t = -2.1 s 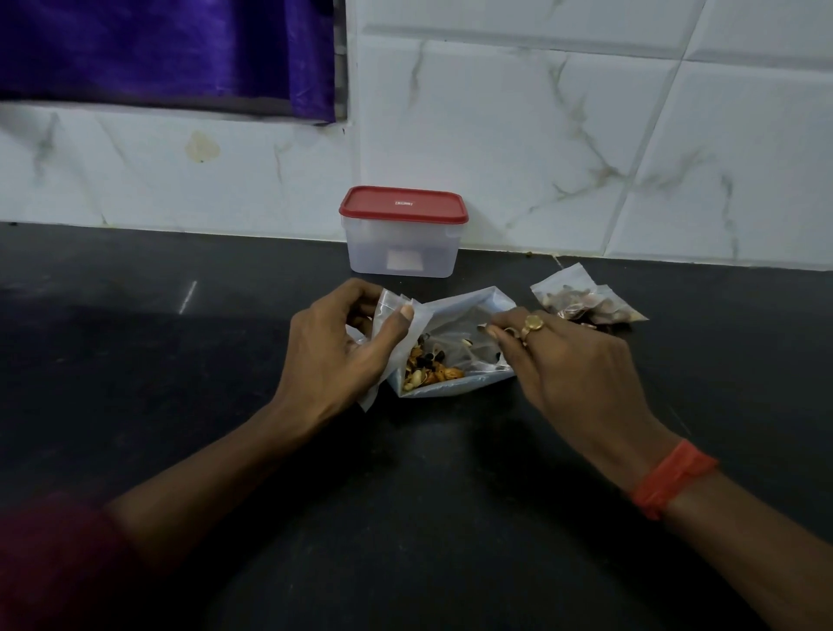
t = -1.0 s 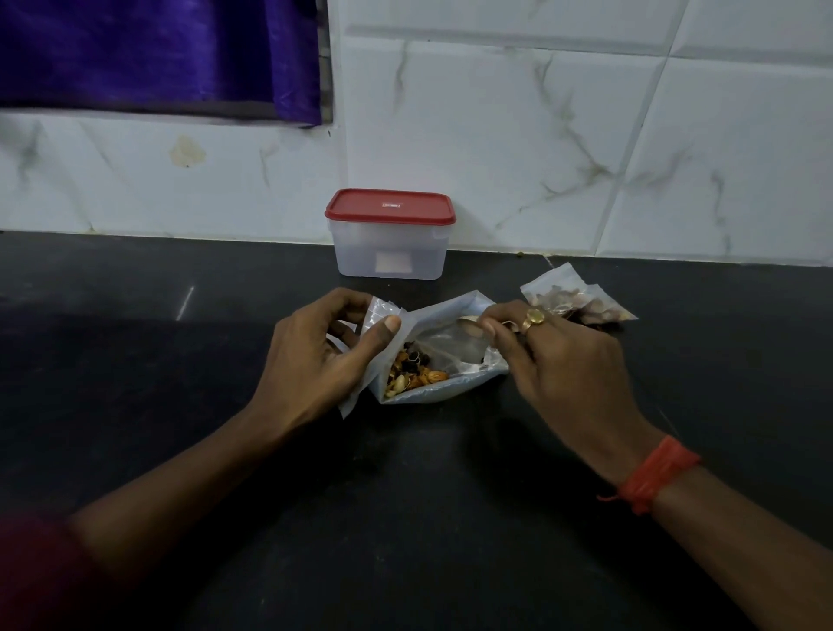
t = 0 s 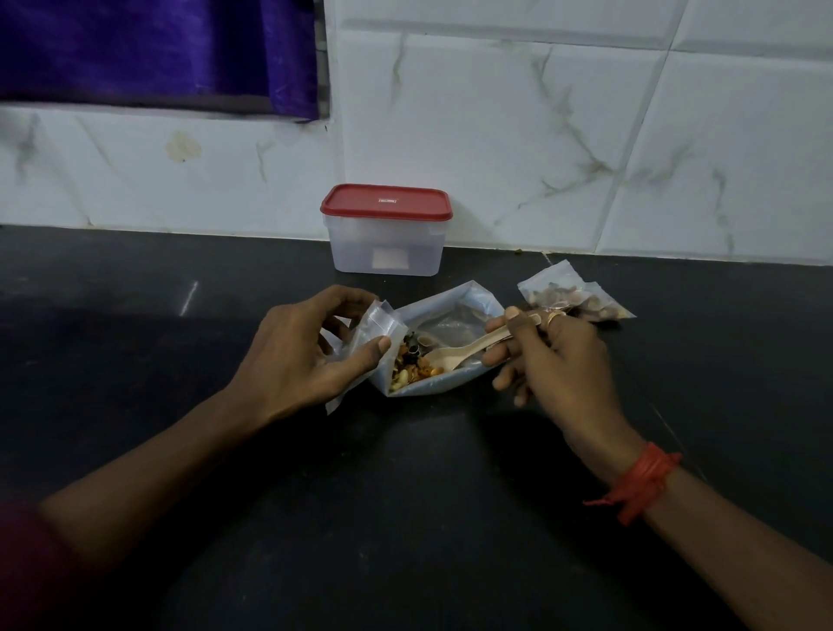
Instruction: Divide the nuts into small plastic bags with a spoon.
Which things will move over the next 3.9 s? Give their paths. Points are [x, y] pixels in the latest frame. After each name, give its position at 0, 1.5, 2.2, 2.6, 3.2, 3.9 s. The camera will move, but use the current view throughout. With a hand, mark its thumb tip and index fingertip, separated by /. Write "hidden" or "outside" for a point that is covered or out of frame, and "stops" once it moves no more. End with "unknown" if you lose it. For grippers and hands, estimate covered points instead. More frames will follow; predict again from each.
small wooden spoon: [484, 342] [442, 313] [440, 278] [493, 288] [443, 328] [474, 329]
small clear zip bag: [367, 343] [375, 352] [369, 323] [366, 331] [367, 331] [357, 338]
left hand: [384, 341]/[378, 296] [397, 364]/[386, 294] [386, 338]/[373, 275] [389, 337]/[375, 284] [379, 329]/[374, 281] [381, 334]/[378, 292]
right hand: [514, 308]/[492, 329] [474, 283]/[444, 297] [493, 266]/[460, 260] [530, 253]/[503, 270] [463, 320]/[445, 321] [501, 294]/[479, 309]

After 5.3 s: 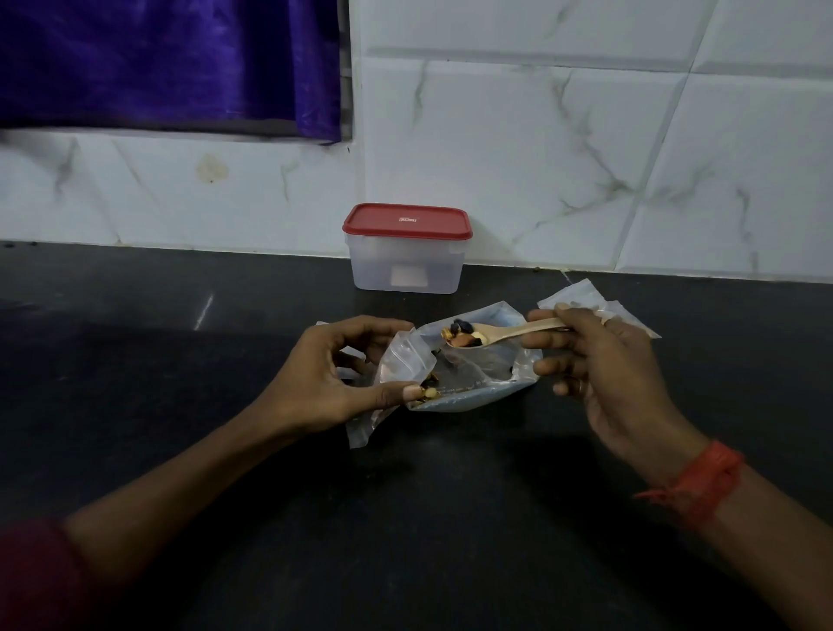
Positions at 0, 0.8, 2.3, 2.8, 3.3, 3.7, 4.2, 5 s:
small wooden spoon: [504, 333] [482, 309] [492, 359] [489, 363] [470, 372] [470, 368] [494, 342] [475, 322]
small clear zip bag: [393, 377] [383, 359] [386, 390] [388, 384] [389, 369] [393, 379] stops
left hand: [410, 390]/[412, 324] [400, 360]/[393, 298] [402, 376]/[409, 332] [403, 372]/[409, 335] [392, 356]/[400, 325] [403, 368]/[406, 324] [419, 383]/[410, 324] [417, 372]/[404, 304]
right hand: [558, 306]/[527, 316] [541, 300]/[504, 296] [517, 318]/[495, 338] [518, 313]/[497, 344] [497, 334]/[473, 358] [505, 343]/[483, 357] [542, 316]/[514, 328] [527, 310]/[492, 305]

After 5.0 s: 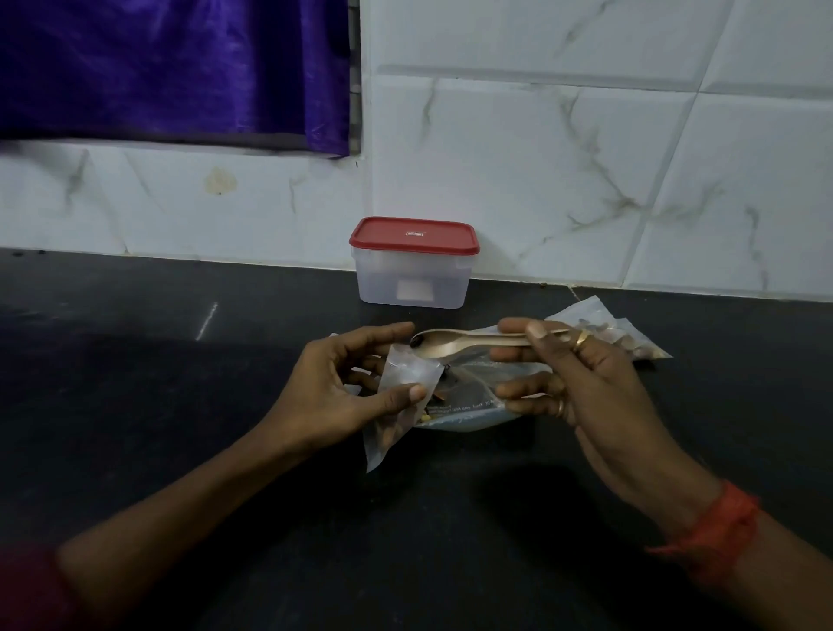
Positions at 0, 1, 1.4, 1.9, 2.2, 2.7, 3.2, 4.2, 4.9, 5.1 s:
small wooden spoon: [484, 341] [479, 362] [485, 372] [490, 373] [492, 383] [477, 395] [489, 379] [502, 340] [484, 384] [484, 392]
small clear zip bag: [398, 401] [390, 384] [391, 390] [392, 397] stops
left hand: [424, 392]/[412, 321] [395, 374]/[397, 321] [412, 383]/[403, 324] stops
right hand: [538, 330]/[502, 323] [509, 360]/[494, 349] [504, 366]/[494, 357] [511, 358]/[505, 366] [513, 357]/[509, 376] [505, 369]/[495, 390] [525, 353]/[512, 368] [543, 332]/[523, 324] [501, 365]/[494, 379] [505, 363]/[500, 388]

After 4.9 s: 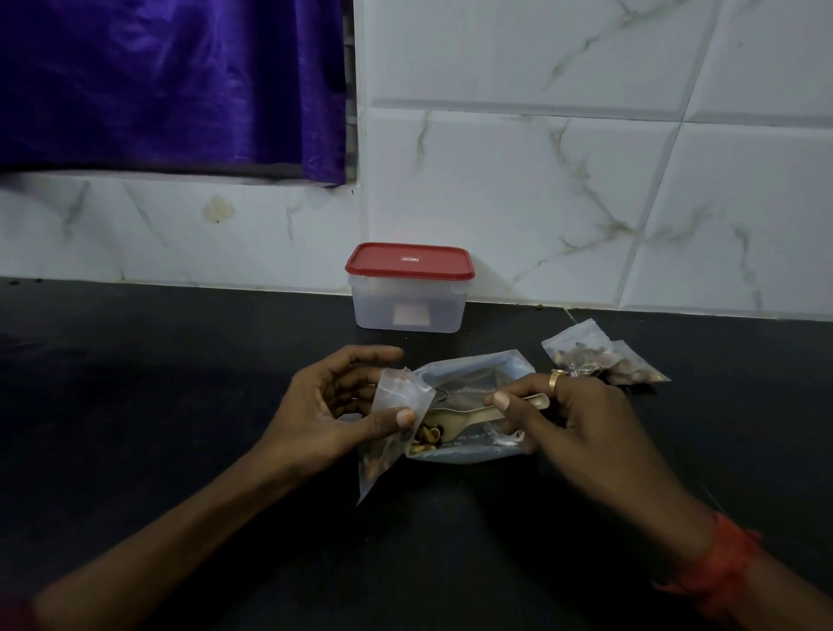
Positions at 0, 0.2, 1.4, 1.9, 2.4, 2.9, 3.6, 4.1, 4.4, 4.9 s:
small wooden spoon: [480, 415] [481, 423] [498, 400] [462, 387] [500, 366] [475, 404] [491, 413] [477, 414] [473, 414] [490, 391]
right hand: [497, 396]/[490, 410] [501, 392]/[497, 418] [544, 363]/[517, 383] [507, 383]/[469, 372] [553, 348]/[523, 354] [501, 388]/[486, 396] [512, 382]/[501, 397] [513, 384]/[488, 395] [515, 390]/[487, 401] [541, 368]/[512, 376]

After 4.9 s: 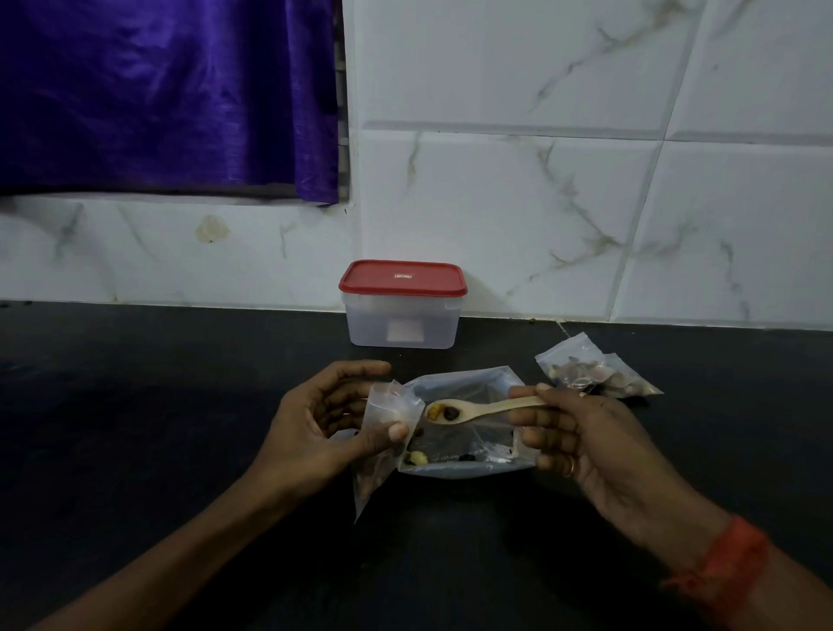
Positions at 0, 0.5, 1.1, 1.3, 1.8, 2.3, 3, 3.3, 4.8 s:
small wooden spoon: [484, 409] [455, 394] [505, 427] [494, 429] [493, 390] [497, 377] hidden hidden hidden
small clear zip bag: [384, 441] [386, 447] [386, 446] [386, 446] [387, 445] [386, 444] [405, 459] [447, 481] [439, 404]
left hand: [399, 438]/[386, 371] [403, 441]/[391, 372] [402, 442]/[391, 370] [404, 444]/[392, 372] [403, 443]/[391, 374] [407, 438]/[391, 368] [445, 484]/[421, 381] [417, 428]/[409, 373] [443, 479]/[432, 409]
right hand: [535, 385]/[506, 393] [506, 401]/[466, 389] [531, 374]/[509, 404] [527, 380]/[503, 406] [552, 369]/[519, 377] [555, 367]/[515, 366] [449, 450]/[438, 443] [478, 437]/[464, 431] [459, 455]/[451, 425]

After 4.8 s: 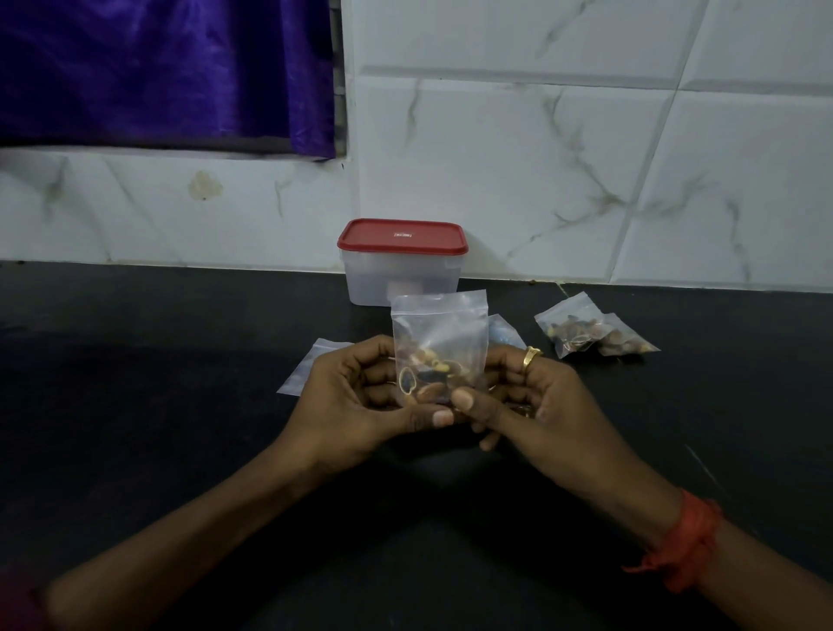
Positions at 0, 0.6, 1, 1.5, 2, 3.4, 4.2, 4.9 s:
small clear zip bag: [440, 354] [458, 387] [457, 408] [465, 419] [460, 429] [532, 279] [555, 327] [559, 319]
small clear zip bag: [310, 367] [310, 367] [310, 367] [310, 367] [310, 367] [310, 367] [310, 367] [333, 365]
left hand: [443, 423]/[433, 359] [437, 396]/[435, 392] [428, 387]/[428, 386] [437, 385]/[439, 379] [440, 391]/[443, 383] [356, 310]/[378, 291] [311, 319]/[309, 299] [314, 371]/[319, 323]
right hand: [459, 401]/[452, 374] [454, 410]/[448, 374] [450, 420]/[448, 377] [455, 388]/[458, 382] [461, 397]/[455, 389] [541, 314]/[550, 293] [562, 320]/[556, 297] [484, 388]/[471, 377]

